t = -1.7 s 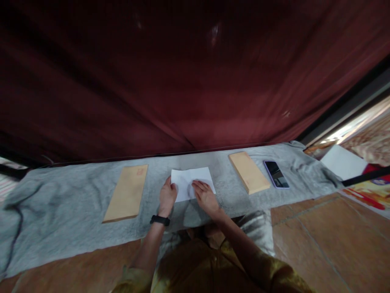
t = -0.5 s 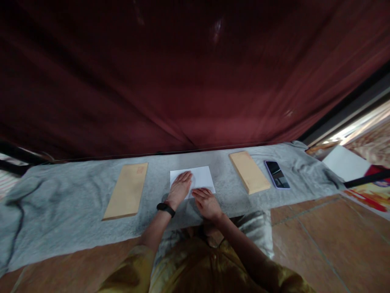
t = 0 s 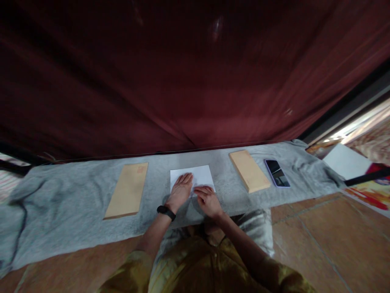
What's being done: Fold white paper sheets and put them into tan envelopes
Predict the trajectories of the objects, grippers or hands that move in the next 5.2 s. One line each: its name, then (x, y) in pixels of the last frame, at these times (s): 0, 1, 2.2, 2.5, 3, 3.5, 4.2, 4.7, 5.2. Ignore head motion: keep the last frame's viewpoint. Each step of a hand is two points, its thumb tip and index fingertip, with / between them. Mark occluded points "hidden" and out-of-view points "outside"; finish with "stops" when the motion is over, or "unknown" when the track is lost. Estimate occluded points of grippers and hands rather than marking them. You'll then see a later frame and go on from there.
left hand: (190, 185)/(194, 178) (190, 183)/(195, 177) (195, 192)/(193, 172) (194, 187)/(194, 172) (193, 180)/(194, 170) (191, 174)/(192, 169) (191, 200)/(195, 191) (194, 206)/(195, 197) (195, 206)/(197, 197)
right hand: (199, 197)/(192, 194) (198, 198)/(192, 197) (200, 197)/(195, 197) (201, 197)/(195, 197) (201, 196)/(195, 197) (200, 197)/(195, 197) (200, 197)/(195, 197) (196, 196)/(191, 192) (193, 181)/(188, 177)

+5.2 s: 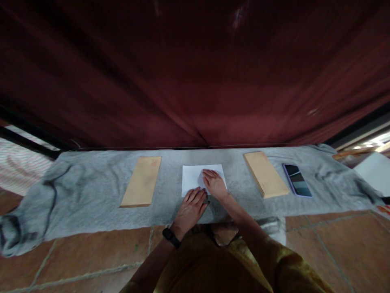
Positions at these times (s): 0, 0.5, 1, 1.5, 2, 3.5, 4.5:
left hand: (206, 205)/(208, 195) (206, 205)/(209, 195) (206, 205)/(208, 195) (206, 204)/(208, 195) (205, 204)/(207, 195) (199, 179)/(196, 168) (193, 180)/(191, 169)
right hand: (204, 179)/(199, 174) (204, 177)/(199, 171) (209, 195)/(202, 190) (204, 176)/(200, 172) (204, 180)/(201, 171) (214, 183)/(214, 173) (196, 182)/(196, 172)

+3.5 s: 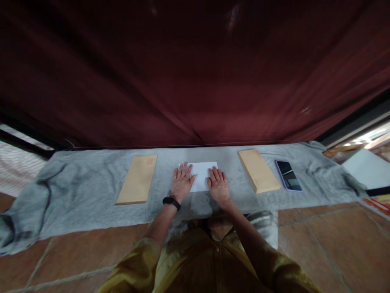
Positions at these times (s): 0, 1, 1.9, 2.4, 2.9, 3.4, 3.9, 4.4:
left hand: (195, 176)/(191, 166) (189, 177)/(187, 167) (194, 176)/(192, 167) (203, 178)/(202, 168) (200, 174)/(198, 165) (193, 173)/(188, 164) (182, 176)/(177, 166) (200, 196)/(201, 185)
right hand: (209, 179)/(210, 170) (191, 179)/(192, 170) (205, 177)/(207, 167) stops

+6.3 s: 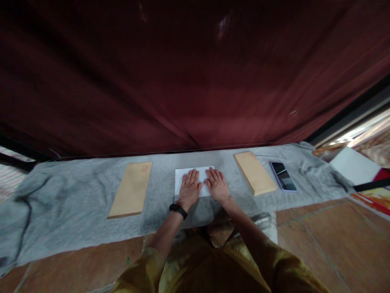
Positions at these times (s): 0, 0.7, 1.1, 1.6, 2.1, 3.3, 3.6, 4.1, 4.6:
white paper sheet: (196, 181) (196, 182) (197, 182) (196, 182) (196, 182) (196, 182) (196, 182) (196, 181) (205, 169)
left hand: (201, 184)/(198, 172) (194, 179)/(190, 169) (192, 180)/(187, 170) (192, 181)/(187, 170) (191, 181)/(186, 171) (202, 202)/(201, 189) (202, 202)/(200, 190) (202, 202)/(200, 189) (189, 197)/(187, 185)
right hand: (207, 181)/(206, 172) (207, 181)/(207, 172) (209, 182)/(209, 172) (201, 186)/(200, 177) (204, 189)/(205, 178) (218, 186)/(217, 181) (216, 183)/(216, 182) (212, 186)/(213, 186) (217, 176)/(215, 175)

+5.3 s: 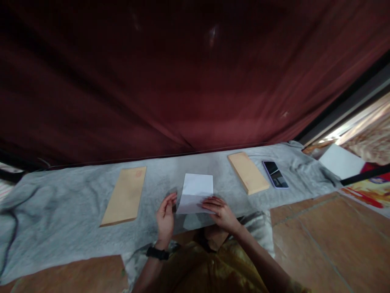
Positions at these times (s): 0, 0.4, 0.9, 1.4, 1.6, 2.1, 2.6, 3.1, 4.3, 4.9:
left hand: (171, 200)/(174, 195) (186, 205)/(189, 197) (187, 196)/(182, 185) (187, 194)/(181, 182) (186, 195)/(181, 183) (183, 196)/(179, 185) (183, 196)/(179, 187) (202, 199)/(201, 186) (195, 196)/(184, 184) (191, 196)/(185, 184)
right hand: (210, 213)/(199, 208) (211, 206)/(206, 204) (215, 193)/(214, 185) (214, 192)/(213, 184) (214, 191)/(212, 185) (211, 190)/(208, 185) (202, 194)/(200, 185) (204, 197)/(200, 185) (208, 194)/(206, 183) (194, 193)/(192, 183)

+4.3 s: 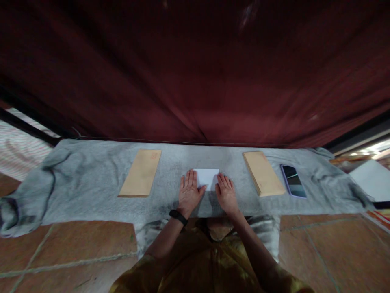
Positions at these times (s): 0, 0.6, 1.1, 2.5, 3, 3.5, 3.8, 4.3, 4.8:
left hand: (205, 186)/(196, 172) (201, 186)/(196, 173) (203, 185)/(196, 173) (204, 186)/(197, 172) (217, 194)/(220, 183) (220, 187)/(221, 177) (219, 183)/(221, 173) (217, 186)/(221, 176) (217, 201)/(221, 189)
right hand: (218, 186)/(217, 176) (204, 183)/(203, 173) (209, 179)/(210, 170) (213, 197)/(212, 185) (216, 201)/(213, 192) (216, 201)/(214, 192) (217, 201)/(213, 190) (223, 199)/(219, 188) (223, 199)/(219, 187)

